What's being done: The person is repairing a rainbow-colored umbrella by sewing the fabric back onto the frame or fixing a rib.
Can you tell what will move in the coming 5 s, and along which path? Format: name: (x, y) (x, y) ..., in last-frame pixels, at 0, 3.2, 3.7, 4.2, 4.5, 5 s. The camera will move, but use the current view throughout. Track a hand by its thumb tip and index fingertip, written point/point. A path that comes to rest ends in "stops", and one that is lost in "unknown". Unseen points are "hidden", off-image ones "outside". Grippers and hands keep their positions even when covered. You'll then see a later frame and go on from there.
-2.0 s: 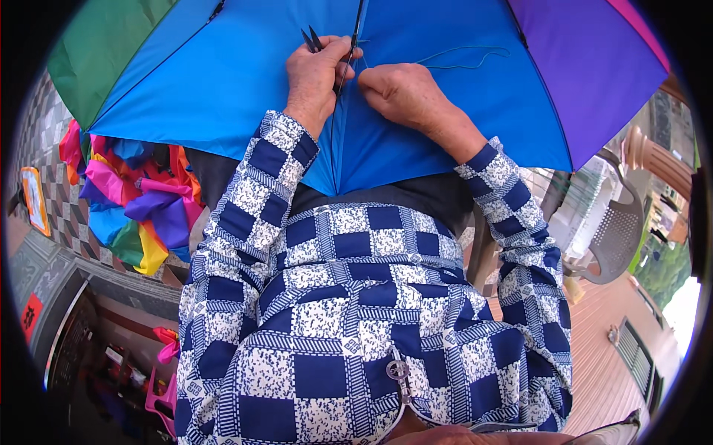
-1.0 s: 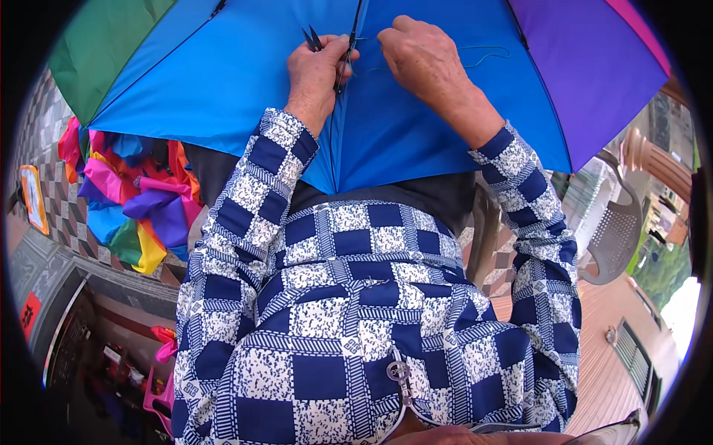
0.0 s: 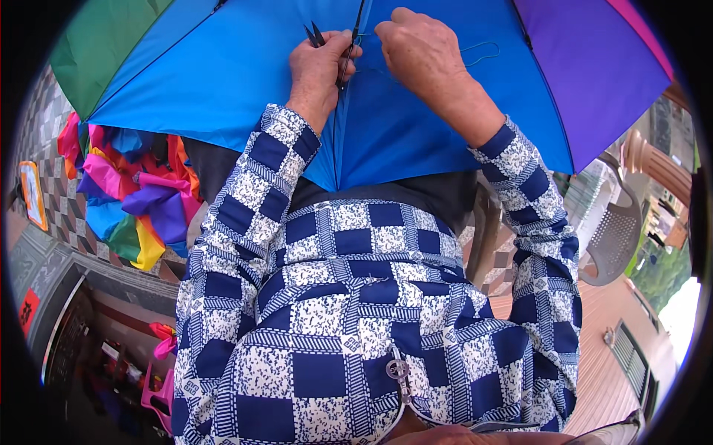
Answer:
rainbow umbrella: (368, 56) (377, 38) (381, 34) (384, 43) (379, 24) (356, 47)
black thread snips: (317, 38) (326, 28) (358, 33) (352, 27) (336, 23) (307, 23)
sewing needle with green thread: (368, 34) hidden hidden hidden (379, 66) (369, 36)
left hand: (348, 34)/(348, 38) (343, 40)/(335, 34) (363, 50)/(368, 28) (372, 41)/(367, 42) (362, 36)/(357, 38) (335, 26)/(333, 33)

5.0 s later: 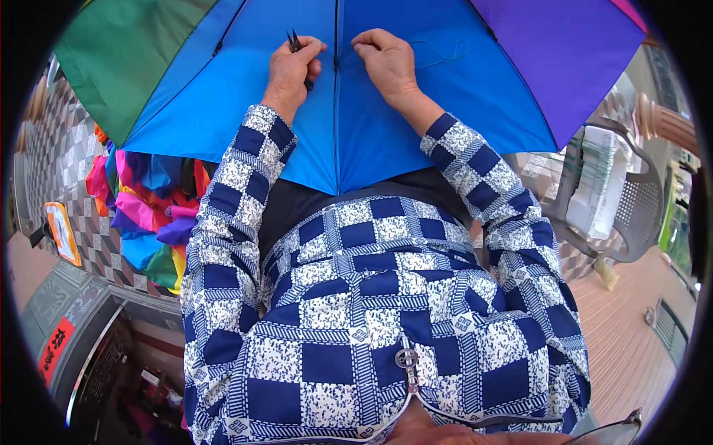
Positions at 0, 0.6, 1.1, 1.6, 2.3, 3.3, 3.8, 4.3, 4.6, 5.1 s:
rainbow umbrella: (343, 56) (342, 67) (333, 75) (342, 72) (331, 66) (339, 67) (339, 73) (335, 75) (367, 38) (357, 27)
black thread snips: (295, 44) (305, 59) (308, 58) (312, 55) (284, 54) (310, 73) (318, 77) (309, 78) (308, 68) (271, 92)
sewing needle with green thread: (351, 43) (611, 89) (633, 93) (552, 17) (349, 55) hidden hidden hidden hidden hidden
left hand: (319, 42)/(320, 48) (319, 59)/(314, 63) (313, 65)/(303, 59) (329, 61)/(323, 58) (307, 50)/(307, 55) (312, 79)/(306, 70) (311, 85)/(305, 82) (303, 86)/(299, 82) (303, 81)/(291, 77) (276, 100)/(266, 101)
right hand: (359, 42)/(357, 40) (630, 104)/(626, 99) (662, 118)/(655, 102) (538, 22)/(523, 11) (353, 55)/(346, 58) unknown

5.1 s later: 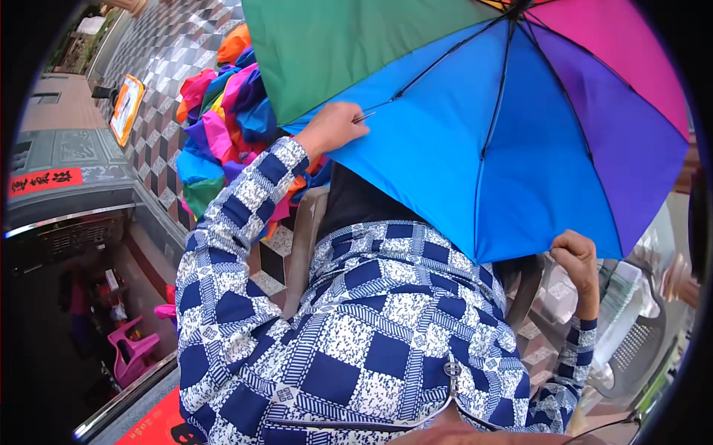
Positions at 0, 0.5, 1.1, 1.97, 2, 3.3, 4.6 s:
rainbow umbrella: (479, 95) (478, 37) (467, 33) (463, 71) (464, 71) (467, 93) (469, 14)
black thread snips: (362, 117) (277, 120) (284, 117) (280, 117) (282, 116) (313, 59) (369, 102)
sewing needle with green thread: hidden hidden (359, 115) (344, 115) (346, 115) (540, 115) (541, 131)
left hand: (362, 128)/(353, 123) (290, 109)/(282, 106) (298, 112)/(296, 124) (298, 108)/(299, 122) (298, 107)/(299, 121) (336, 66)/(319, 41) (358, 105)/(354, 97)
right hand: (559, 247)/(559, 246) (532, 216)/(531, 215) (368, 123)/(366, 116) (350, 122)/(355, 120) (350, 122)/(356, 119) (551, 98)/(544, 96) (557, 116)/(551, 112)

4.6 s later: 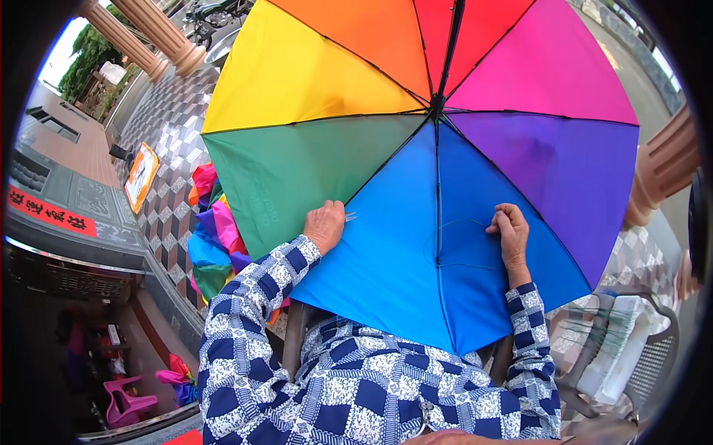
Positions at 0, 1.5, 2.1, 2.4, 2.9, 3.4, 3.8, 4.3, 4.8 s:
rainbow umbrella: (429, 133) (405, 217) (409, 224) (409, 227) (409, 230) (413, 224) (393, 137) (394, 125) (392, 166)
black thread snips: (348, 217) hidden (388, 182) (390, 182) (381, 186) (394, 179) (387, 193) stops
sewing needle with green thread: (488, 227) (415, 188) (412, 188) (411, 187) (403, 182) (418, 176) (505, 181) (637, 208) (430, 184)
left hand: (340, 219)/(336, 212) (399, 188)/(400, 193) (403, 183)/(403, 188) (403, 180)/(402, 184) (398, 181)/(396, 186) (409, 176)/(409, 180) (402, 189)/(403, 193) stops
right hand: (501, 211)/(496, 208) (423, 190)/(424, 186) (417, 181)/(416, 180) (419, 182)/(417, 180) (438, 181)/(437, 174) (429, 176)/(428, 169) (527, 166)/(524, 163) (660, 206)/(657, 200) (440, 190)/(440, 186)

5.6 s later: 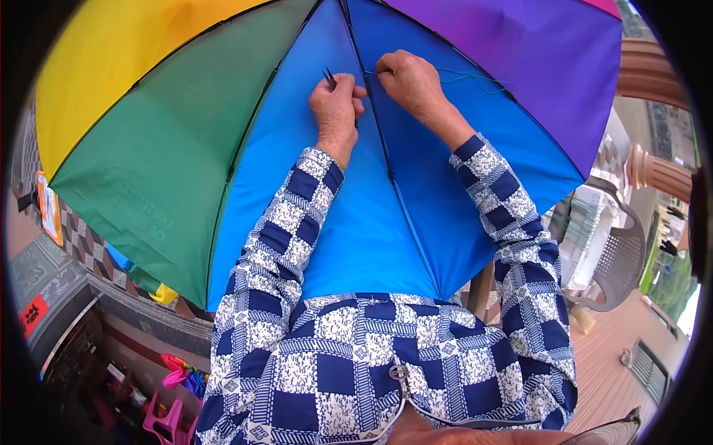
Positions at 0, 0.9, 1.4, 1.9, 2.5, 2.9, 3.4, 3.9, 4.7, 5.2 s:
rainbow umbrella: (362, 122) (367, 131) (369, 133) (369, 133) (371, 136) (370, 136) (322, 134) stops
black thread snips: (331, 80) (324, 78) (322, 78) (323, 79) (324, 80) (332, 78) (342, 76) stops
sewing needle with green thread: (371, 73) (357, 72) (353, 70) (354, 71) (354, 71) (356, 71) (369, 67) stops
left hand: (350, 77)/(354, 80) (345, 71)/(343, 77) (344, 70)/(342, 75) (343, 72)/(343, 77) (345, 72)/(345, 79) (347, 72)/(346, 76) (360, 66)/(360, 72) stops
right hand: (385, 72)/(381, 70) (375, 73)/(374, 68) (394, 86)/(393, 82) (393, 85)/(397, 79) (389, 82)/(388, 80) (397, 87)/(396, 86) (395, 87)/(394, 87) (387, 64)/(385, 58) (393, 69)/(396, 68) (396, 82)/(392, 80)

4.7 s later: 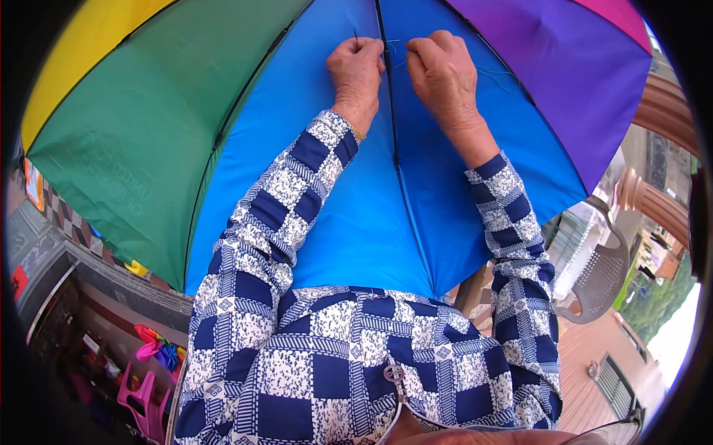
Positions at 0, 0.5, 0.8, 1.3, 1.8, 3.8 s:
rainbow umbrella: (323, 106) (323, 105) (323, 92) (328, 74) (377, 116) (346, 123)
black thread snips: (356, 42) (356, 43) (355, 44) (385, 42) (392, 51) (377, 60)
sewing needle with green thread: (392, 41) (393, 41) (385, 43) (635, 93) hidden hidden
left hand: (380, 43)/(376, 50) (380, 44)/(376, 50) (379, 43)/(377, 49) (402, 42)/(385, 26) (398, 51)/(392, 44) (377, 65)/(374, 55)
right hand: (413, 48)/(415, 47) (411, 61)/(407, 59) (399, 37)/(397, 35) (628, 89)/(626, 84) unknown

